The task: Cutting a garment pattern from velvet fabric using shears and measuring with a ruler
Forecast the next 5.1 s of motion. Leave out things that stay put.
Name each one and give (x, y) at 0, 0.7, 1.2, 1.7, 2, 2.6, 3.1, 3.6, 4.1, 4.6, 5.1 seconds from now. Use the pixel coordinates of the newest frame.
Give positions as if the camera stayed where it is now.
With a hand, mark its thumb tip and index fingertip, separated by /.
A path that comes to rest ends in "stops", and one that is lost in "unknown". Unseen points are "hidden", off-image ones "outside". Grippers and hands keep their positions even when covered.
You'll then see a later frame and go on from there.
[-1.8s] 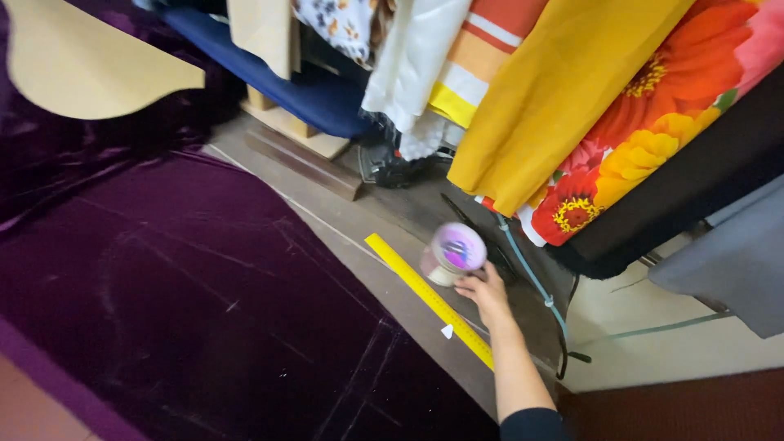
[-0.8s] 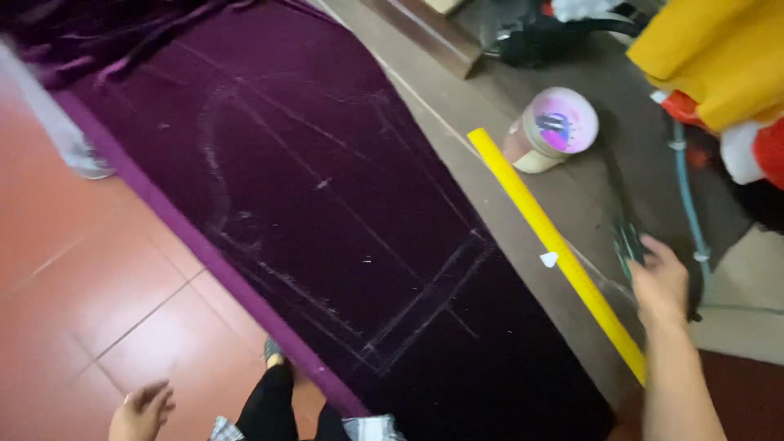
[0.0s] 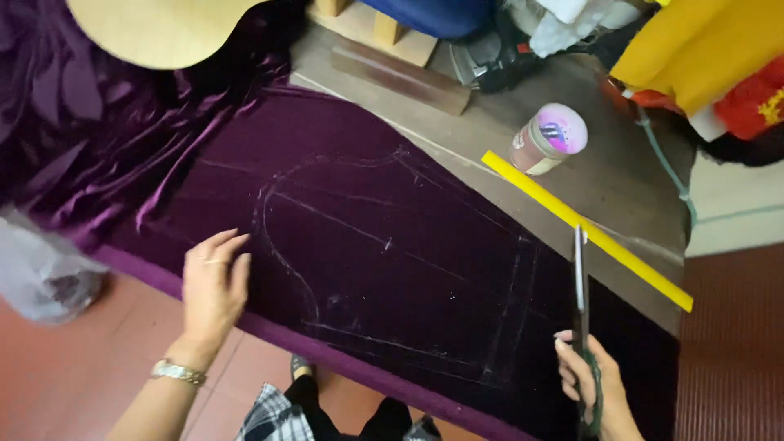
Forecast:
large green-handled shears: (582, 331) (567, 379) (563, 393) (559, 392) (564, 391) (547, 437) outside outside outside outside outside
left hand: (246, 256)/(245, 237) (358, 292)/(358, 246) (310, 280)/(298, 236) (273, 270)/(254, 231) (268, 273)/(249, 235) (264, 291)/(270, 271) (316, 329)/(331, 313) (273, 312)/(288, 298) (264, 301)/(277, 287) (402, 379)/(416, 364) (433, 405)/(463, 406)
right hand: (557, 345)/(557, 339) (545, 379)/(536, 373) (542, 388)/(535, 382) (540, 398)/(538, 406) (542, 399)/(542, 406) (526, 431)/outside outside outside outside outside outside

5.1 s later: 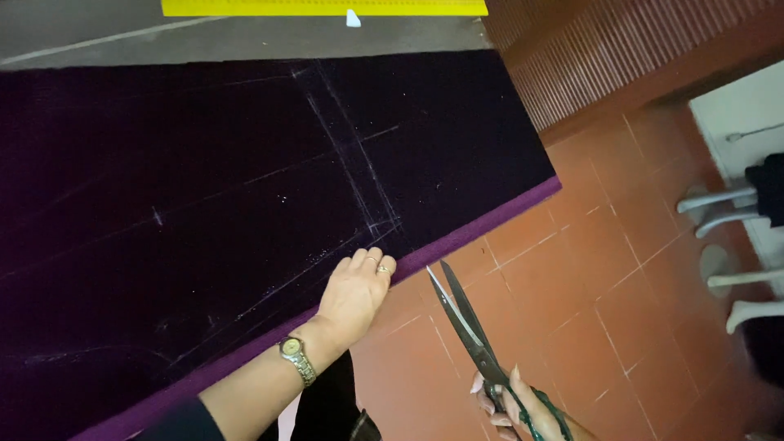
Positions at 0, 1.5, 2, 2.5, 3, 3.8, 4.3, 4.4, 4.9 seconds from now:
large green-handled shears: (489, 361) (491, 365) (481, 345) (468, 323) (466, 331) (453, 340) (455, 351) (457, 349) (451, 352)
left hand: (365, 291)/(386, 268) (374, 257)/(369, 230) (383, 270)/(371, 213) (385, 274)/(371, 214) (379, 278)/(366, 219) (346, 295)/(360, 241) (334, 300)/(346, 246) (331, 299)/(342, 247) (327, 302)/(340, 251)
right hand: (519, 366)/(472, 392) (520, 365)/(476, 391) (490, 347)/(462, 368) (469, 339)/(449, 340) (462, 338)/(459, 323) (450, 363)/(437, 345) (444, 370)/(436, 358) stops

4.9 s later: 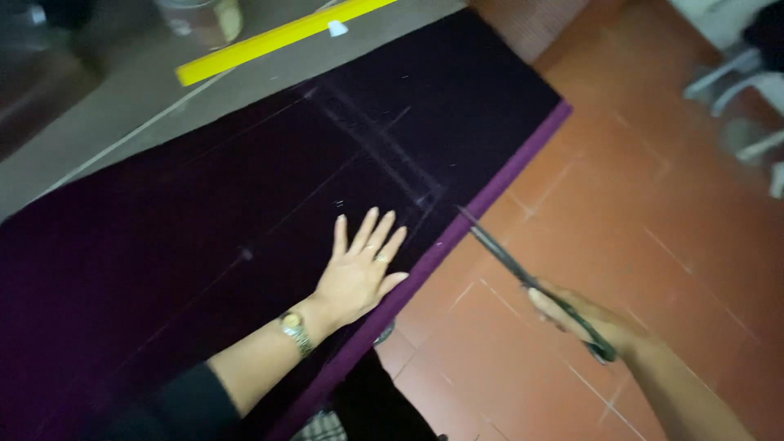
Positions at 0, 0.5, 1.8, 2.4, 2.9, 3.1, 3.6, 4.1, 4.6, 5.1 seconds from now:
large green-handled shears: (529, 282) (544, 280) (535, 276) (528, 269) (527, 270) (526, 270) (528, 267) (510, 254) (507, 255) (510, 247)
left hand: (407, 276)/(402, 228) (410, 278)/(413, 231) (432, 277)/(449, 248) (430, 275)/(450, 243) (429, 273)/(447, 243) stops
right hand: (534, 298)/(520, 296) (544, 284)/(543, 305) (542, 279)/(538, 308) (530, 274)/(516, 276) (527, 277)/(528, 297) (524, 273)/(524, 293) (527, 273)/(531, 300) (499, 259)/(506, 285) (501, 261)/(509, 285) (508, 250)/(518, 281)

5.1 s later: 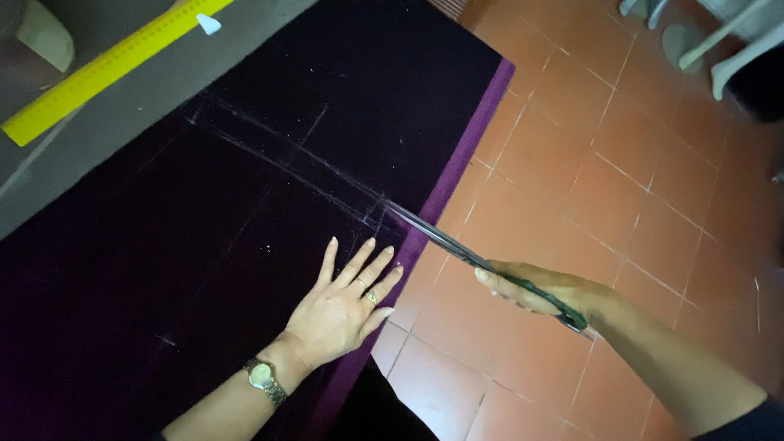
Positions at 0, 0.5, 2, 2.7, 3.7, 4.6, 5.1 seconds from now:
large green-handled shears: (479, 262) (455, 245) (419, 215) (405, 202) (346, 159) (319, 136) (279, 125)
left hand: (390, 312)/(401, 270) (389, 311)/(400, 268) (388, 312)/(397, 270) (386, 311)/(394, 269) (383, 310)/(392, 266) (388, 308)/(397, 264) (384, 148)/(365, 152)
right hand: (477, 269)/(495, 297) (443, 253)/(441, 265) (411, 228)/(438, 244) (394, 212)/(428, 226) (328, 164)/(372, 190) (298, 141)/(344, 166) (292, 150)/(338, 170)

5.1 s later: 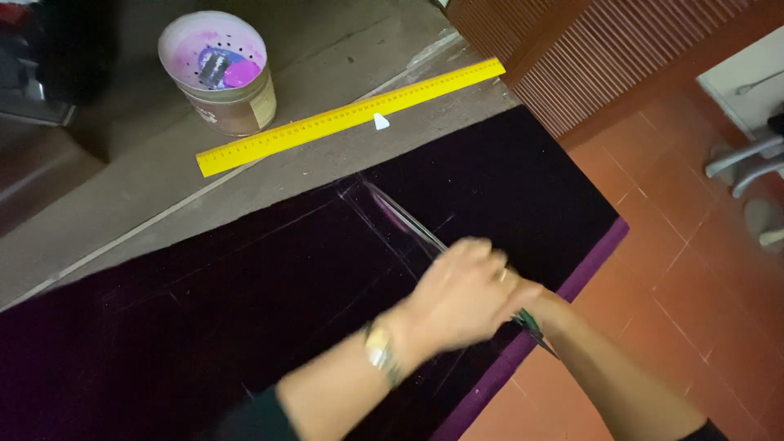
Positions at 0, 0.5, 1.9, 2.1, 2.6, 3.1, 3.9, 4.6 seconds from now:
large green-handled shears: (431, 241) (424, 233) (685, 261) (685, 210) (662, 175) (647, 184) (579, 178) (531, 173)
small purple velvet piece: hidden (512, 203) (502, 226) (498, 201) (563, 137) (455, 181) (489, 172) (397, 19)
left hand: (530, 303)/(501, 292) (507, 225)/(470, 214) (514, 276)/(484, 205) (480, 236)/(479, 216) (515, 147)/(511, 106) (506, 193)/(477, 157) (481, 126)/(481, 112) (370, 236)/(339, 212)
right hand: (437, 268)/(471, 299) (451, 267)/(462, 289) (659, 264)/(682, 286) (662, 210)/(667, 230) (646, 179)/(627, 187) (631, 196)/(618, 206) unknown

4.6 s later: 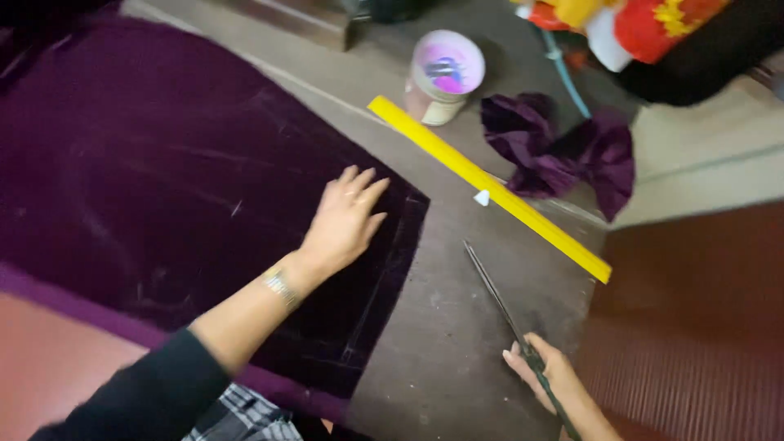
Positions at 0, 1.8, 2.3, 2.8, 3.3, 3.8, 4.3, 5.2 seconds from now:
large green-handled shears: (522, 341) hidden hidden hidden (524, 238) (508, 233) (511, 237) (501, 230)
left hand: (383, 218)/(386, 184) (269, 382)/(224, 362) (269, 363)/(222, 340) (330, 211)/(306, 173) (409, 263)/(413, 231) stops

